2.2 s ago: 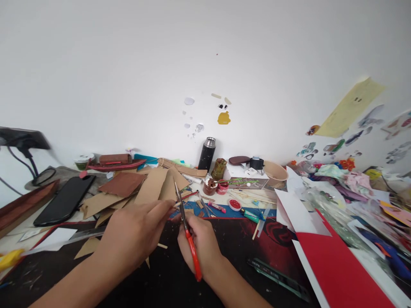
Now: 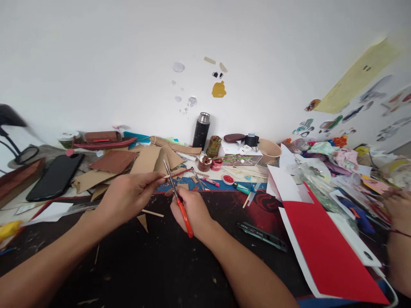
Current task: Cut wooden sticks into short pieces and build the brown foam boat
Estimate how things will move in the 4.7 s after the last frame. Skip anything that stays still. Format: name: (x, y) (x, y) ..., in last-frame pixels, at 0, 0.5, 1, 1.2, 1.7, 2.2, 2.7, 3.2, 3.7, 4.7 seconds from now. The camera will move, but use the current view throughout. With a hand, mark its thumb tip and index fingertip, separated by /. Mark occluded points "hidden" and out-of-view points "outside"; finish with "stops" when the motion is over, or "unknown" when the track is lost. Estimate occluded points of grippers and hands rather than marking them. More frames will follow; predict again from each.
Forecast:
left hand: (164, 180)/(163, 186) (166, 179)/(157, 191) (154, 180)/(161, 177) (162, 180)/(162, 186) (170, 178)/(165, 191) (163, 177)/(157, 186) (165, 177)/(154, 193) (162, 178)/(154, 188) (166, 175)/(158, 192) (165, 176)/(155, 192)

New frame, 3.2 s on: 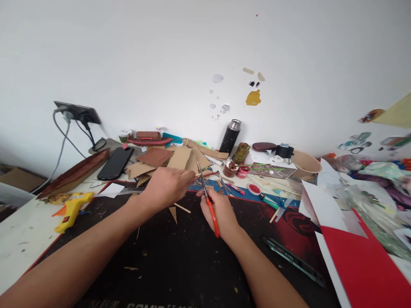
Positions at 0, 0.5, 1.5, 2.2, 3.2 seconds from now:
right hand: (203, 197)/(195, 195) (203, 198)/(195, 196) (200, 197)/(198, 200) (192, 199)/(195, 202) (195, 197)/(196, 200)

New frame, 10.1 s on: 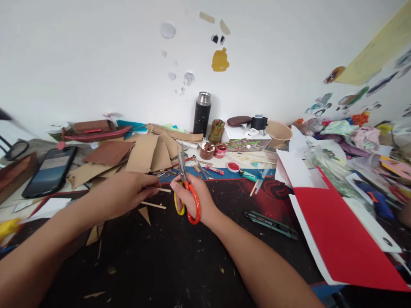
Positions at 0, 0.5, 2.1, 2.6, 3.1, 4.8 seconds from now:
red and yellow scissors: (185, 182) (185, 181) (194, 176) (192, 178) (191, 178) (193, 181)
short wooden stick: (162, 189) (157, 202) (174, 194) (170, 199) (171, 196) (168, 198)
short wooden stick: (153, 205) (153, 205) hidden (172, 200) (173, 197) (170, 199)
brown foam boat hull: (15, 175) (15, 175) (15, 175) (15, 175) (15, 175) (0, 188)
left hand: (155, 190)/(156, 195) (153, 201)/(153, 203) (170, 201)/(170, 194) (164, 211)/(178, 184) (170, 208)/(178, 186) (5, 187)/outside
right hand: (167, 183)/(173, 187) (169, 180)/(174, 186) (179, 171)/(181, 177) (177, 174)/(180, 180) (176, 176)/(179, 181) (177, 178)/(184, 187)

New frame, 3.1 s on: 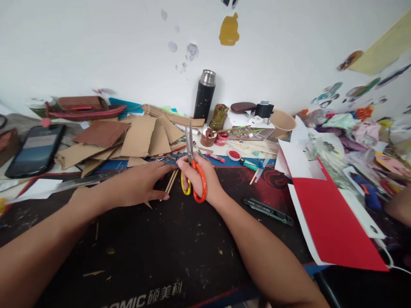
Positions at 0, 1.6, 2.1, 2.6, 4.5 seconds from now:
red and yellow scissors: (192, 163) (193, 167) (198, 174) (201, 174) (194, 171)
brown foam boat hull: (8, 145) outside hidden hidden (140, 233)
left hand: (169, 193)/(178, 171) outside unknown
right hand: (176, 161)/(180, 166) (178, 162)/(184, 172) (177, 177)/(189, 179) (179, 181)/(192, 179) (192, 176)/(194, 161)

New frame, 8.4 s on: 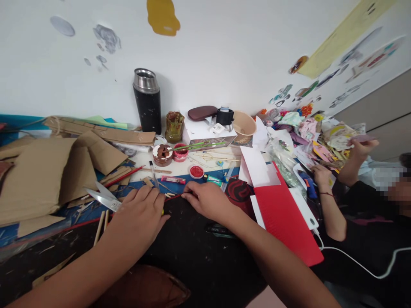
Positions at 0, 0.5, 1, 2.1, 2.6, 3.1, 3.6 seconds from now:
red and yellow scissors: (119, 208) (113, 213) (115, 231) stops
tiny cut wooden piece: hidden hidden hidden hidden (122, 227) (117, 255) (116, 260)
left hand: (162, 211)/(160, 204) (162, 211)/(162, 205) (162, 211)/(164, 205) (152, 209)/(151, 203) (133, 251)/(134, 242) (129, 281)/(124, 276) (125, 271)/(116, 281)
right hand: (182, 196)/(184, 193) (169, 194)/(173, 190) (167, 194)/(169, 192) (150, 197)/(157, 196) (113, 229)/(129, 219) (109, 253)/(123, 237) (106, 262)/(128, 246)

